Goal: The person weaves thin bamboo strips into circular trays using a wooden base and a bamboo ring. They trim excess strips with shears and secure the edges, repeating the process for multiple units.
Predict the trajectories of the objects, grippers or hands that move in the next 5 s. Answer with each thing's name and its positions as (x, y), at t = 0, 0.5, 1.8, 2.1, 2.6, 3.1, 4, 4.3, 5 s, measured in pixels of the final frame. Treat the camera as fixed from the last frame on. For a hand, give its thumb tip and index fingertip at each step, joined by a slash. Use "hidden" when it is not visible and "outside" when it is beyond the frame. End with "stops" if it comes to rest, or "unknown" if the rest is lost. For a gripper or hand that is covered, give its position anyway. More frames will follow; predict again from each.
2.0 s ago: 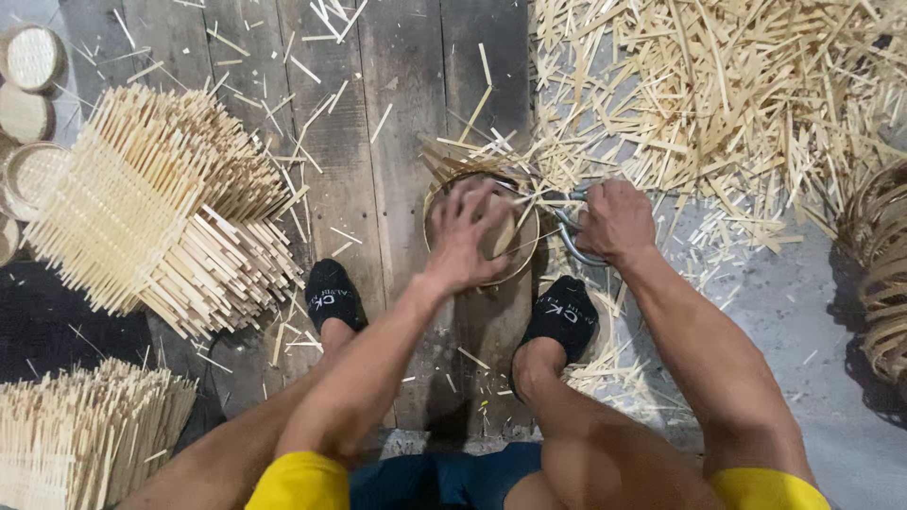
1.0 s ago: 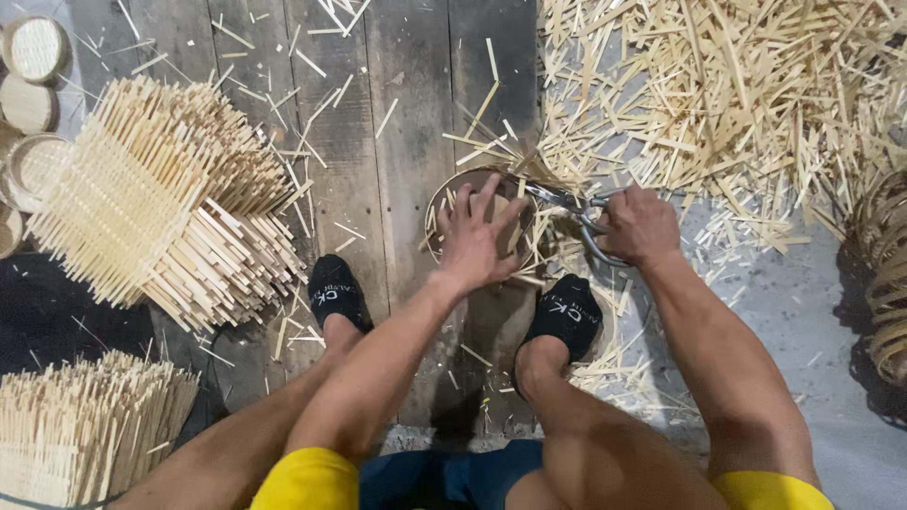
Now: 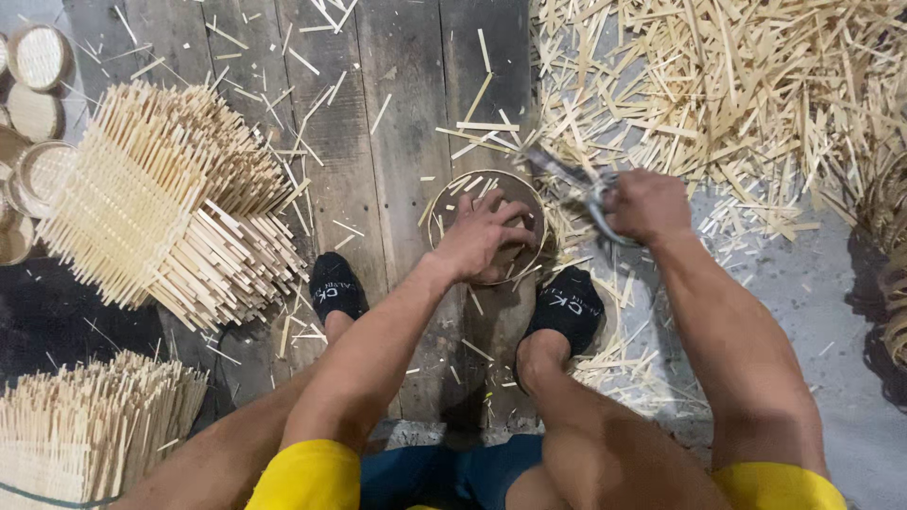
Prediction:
black metal shears: (588, 188) (664, 175) stops
round wooden mold: (486, 227) (499, 236) (503, 234) (499, 214) (503, 220) (513, 207) (571, 226) (577, 236) (502, 230)
round woven bamboo tray: (486, 227) (497, 235) (503, 233) (501, 217) (502, 219) (504, 189) (441, 197) (444, 210) hidden
left hand: (492, 279)/(531, 245) (515, 198)/(494, 171) (462, 229)/(448, 230) (457, 227)/(460, 221) (486, 257)/(483, 250) (495, 203)/(486, 185) (381, 209)/(399, 216) (395, 233)/(402, 221) (472, 206)/(471, 197)
right hand: (595, 208)/(622, 200) (564, 215)/(574, 200) (554, 234)/(558, 239) (555, 235)/(547, 239) (547, 241)/(550, 244) (507, 226)/(534, 190) (607, 240)/(591, 210) (608, 252)/(600, 218) (579, 211)/(538, 211)

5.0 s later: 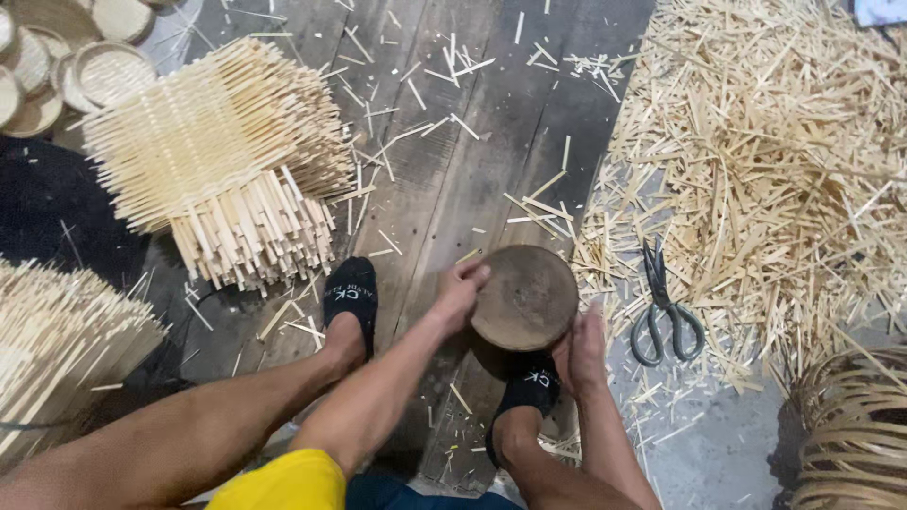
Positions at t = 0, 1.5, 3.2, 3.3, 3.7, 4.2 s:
round wooden mold: (523, 297) (497, 282) (497, 282) hidden hidden hidden
woven bamboo mat: (191, 142) (227, 141) (460, 164) (505, 261) (501, 271) (495, 266)
bunch of woven bamboo mats: hidden (210, 156) (260, 163) stops
left hand: (489, 267)/(488, 259) (321, 179)/(315, 191) (442, 272)/(455, 251) (480, 335)/(493, 334) (452, 274)/(441, 254) (473, 323)/(504, 283)
right hand: (592, 306)/(553, 293) (538, 302)/(517, 310) (588, 296)/(566, 288) (595, 297)/(566, 286) (541, 295)/(547, 282) (537, 296)/(545, 280)

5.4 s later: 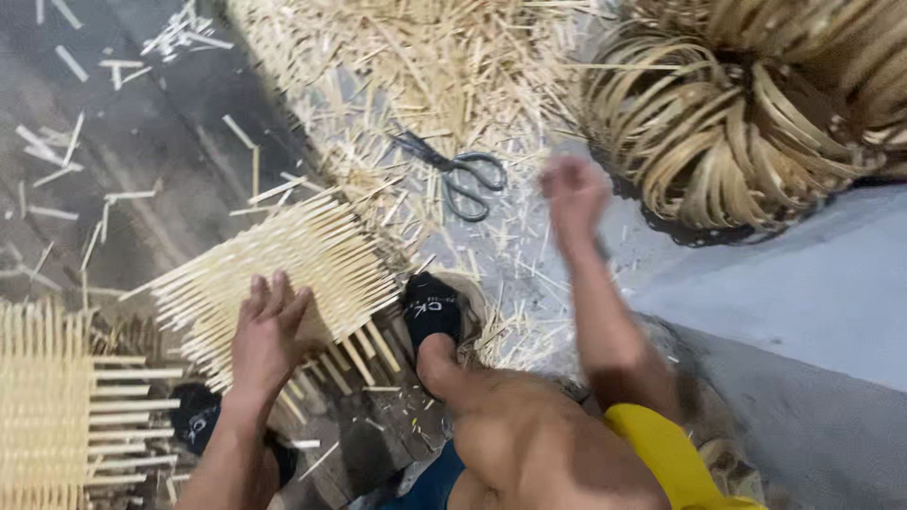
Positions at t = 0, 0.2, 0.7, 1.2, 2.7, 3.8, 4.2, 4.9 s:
thin bamboo ring: hidden hidden hidden hidden (617, 298) (761, 259) (650, 188) (355, 307)
small bundle of bamboo rings: hidden hidden outside outside (593, 236) (588, 245) stops
left hand: (319, 349)/(306, 289) (316, 343)/(304, 289) (312, 350)/(295, 295) (308, 354)/(289, 298) (334, 325)/(315, 273) (324, 314)/(319, 262) (343, 266)/(304, 225) (240, 257)/(276, 267)
right hand: (554, 162)/(554, 162) (743, 147)/(783, 136) (882, 44)/outside (875, 59)/outside (548, 260)/(552, 254) (654, 196)/(645, 226) (638, 127)/(624, 163) (290, 242)/(274, 220)

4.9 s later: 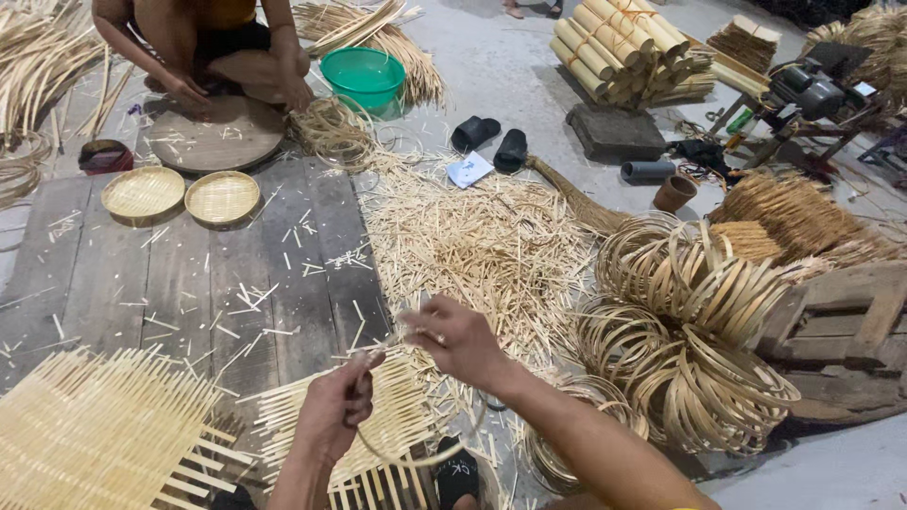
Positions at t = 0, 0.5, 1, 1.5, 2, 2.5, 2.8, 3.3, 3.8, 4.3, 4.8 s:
thin bamboo ring: (418, 401) (431, 440) (418, 428) (387, 375) (366, 350) (368, 364) (377, 367) (367, 374) (364, 415) (360, 421) (356, 417)
left hand: (360, 355)/(375, 369) (366, 349)/(375, 397) (351, 352)/(361, 389) (325, 335)/(326, 357) (285, 342)/(302, 358) (299, 340)/(309, 361) (304, 358)/(314, 378) (304, 370)/(308, 380) (315, 418)/(311, 416) stops
right hand: (404, 339)/(399, 327) (386, 393)/(388, 384) (392, 371)/(396, 351) (433, 318)/(429, 346) (438, 319)/(429, 346) (435, 329)/(425, 359) (430, 329)/(439, 358) (416, 355)/(417, 349) (397, 391)/(404, 384) (393, 396)/(401, 389) (390, 391)/(395, 382)

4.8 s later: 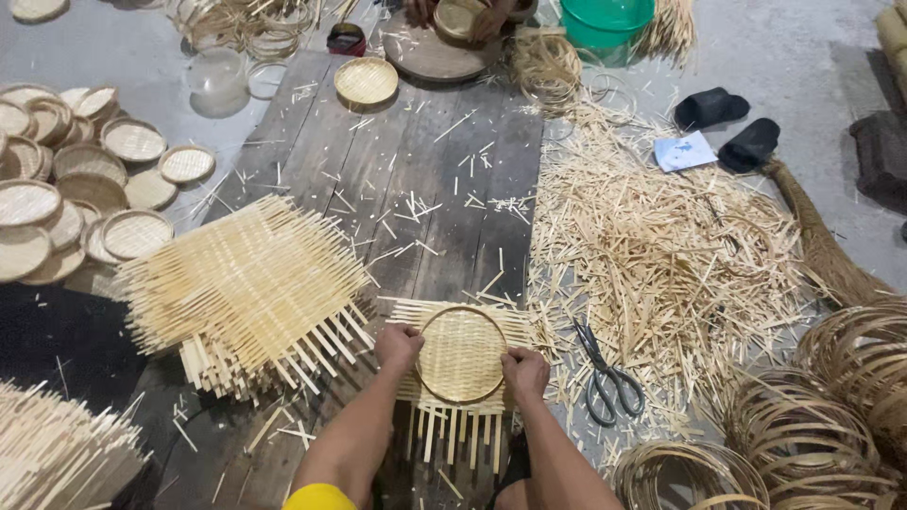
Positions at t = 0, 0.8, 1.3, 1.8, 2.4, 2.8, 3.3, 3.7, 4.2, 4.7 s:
woven bamboo mat: (459, 356) (459, 356) (459, 356) (466, 342) (468, 341) (467, 344) (467, 344) (468, 347) (467, 346) (468, 336)
left hand: (422, 338)/(418, 333) (423, 340)/(416, 335) (423, 343)/(420, 333) (469, 326)/(471, 324) (468, 320)/(469, 318) (471, 320)/(472, 316) (474, 325)/(473, 320) (476, 329)/(475, 321) (476, 319)/(477, 318) (477, 316)/(476, 319)
right hand: (501, 349)/(509, 343) (496, 350)/(503, 347) (497, 343)/(512, 332) (433, 401)/(449, 357) (428, 413)/(435, 365) (432, 414)/(439, 361) (439, 416)/(441, 371) (440, 415)/(444, 377) (436, 411)/(441, 369) (431, 409)/(438, 371)

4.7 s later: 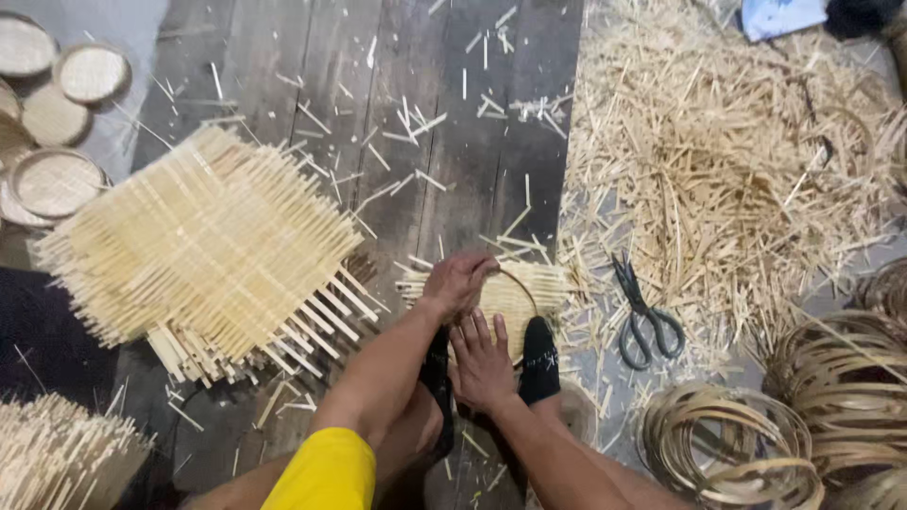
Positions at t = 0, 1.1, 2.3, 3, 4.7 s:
woven bamboo mat: (490, 303) (482, 320) (480, 324) (475, 316) (534, 289)
thin bamboo ring: (493, 312) (481, 321) (480, 323) (474, 314) (531, 276)
left hand: (497, 263)/(494, 261) (491, 258)/(487, 262) (465, 254)/(458, 236) (450, 270)/(444, 277) (513, 294)/(500, 277)
right hand: (449, 363)/(453, 323) (497, 268)/(493, 265) (475, 248)/(480, 271) (472, 247)/(485, 252) outside

